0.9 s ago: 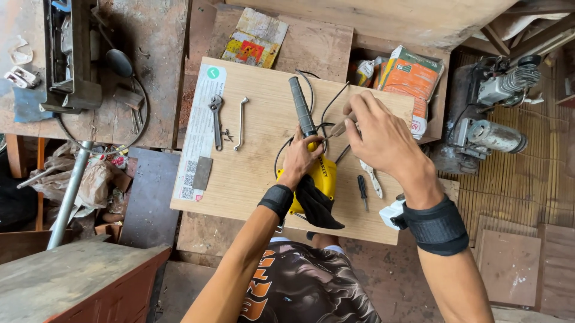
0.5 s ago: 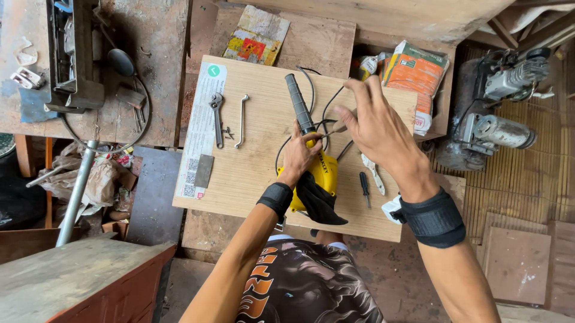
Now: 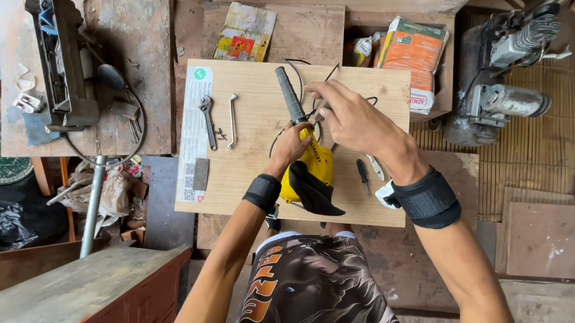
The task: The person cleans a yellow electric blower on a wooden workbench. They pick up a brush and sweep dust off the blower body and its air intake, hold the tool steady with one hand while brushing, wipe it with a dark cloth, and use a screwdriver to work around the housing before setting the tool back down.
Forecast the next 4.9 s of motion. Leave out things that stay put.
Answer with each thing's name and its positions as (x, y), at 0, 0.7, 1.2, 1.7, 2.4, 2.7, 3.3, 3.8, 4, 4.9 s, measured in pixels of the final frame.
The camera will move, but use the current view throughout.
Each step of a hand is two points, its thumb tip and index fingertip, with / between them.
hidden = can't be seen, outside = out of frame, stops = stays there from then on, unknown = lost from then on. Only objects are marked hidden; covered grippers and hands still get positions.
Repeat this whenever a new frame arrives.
yellow electric blower with black dust bag: (307, 172) (309, 171) (306, 173) (303, 172) (303, 169) (308, 169) (317, 170) (311, 169) (312, 171) (309, 188)
dark gray blower nozzle: (290, 95) (292, 97) (288, 98) (286, 97) (288, 96) (296, 99) (297, 103) (295, 100) (296, 98) (300, 112)
long screwdriver with brown handle: (317, 116) (323, 117) (326, 121) (364, 125) (360, 153) (349, 157) (345, 152) stops
left hand: (311, 136)/(312, 126) (315, 132)/(312, 128) (313, 130)/(307, 129) (311, 129)/(306, 132) (309, 133)/(300, 135) (280, 128)/(274, 130) (226, 138)/(226, 133) (241, 132)/(242, 128) (287, 146)/(284, 144) (312, 193)/(303, 170)
right hand: (322, 111)/(310, 90) (339, 109)/(324, 84) (346, 112)/(327, 91) (389, 124)/(383, 109) (376, 166)/(380, 166) (362, 187)/(365, 178) (351, 168)/(355, 166) (316, 168)/(330, 156) (317, 173)/(331, 159) (329, 178)/(341, 148)

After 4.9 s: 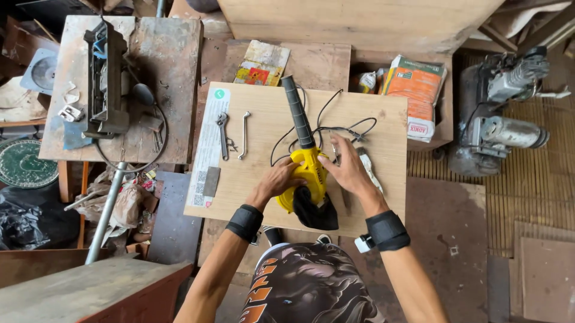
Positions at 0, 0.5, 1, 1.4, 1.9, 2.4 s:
yellow electric blower with black dust bag: (303, 179) (285, 179) (275, 172) (275, 167) (276, 171) (282, 170)
dark gray blower nozzle: (297, 111) (315, 119) (348, 142) (355, 151) (352, 144) (380, 125)
right hand: (319, 160)/(332, 135) (300, 148)/(319, 109) (324, 165)/(309, 152) (327, 173)/(318, 161) (324, 167)/(316, 159) (340, 146)/(334, 133)

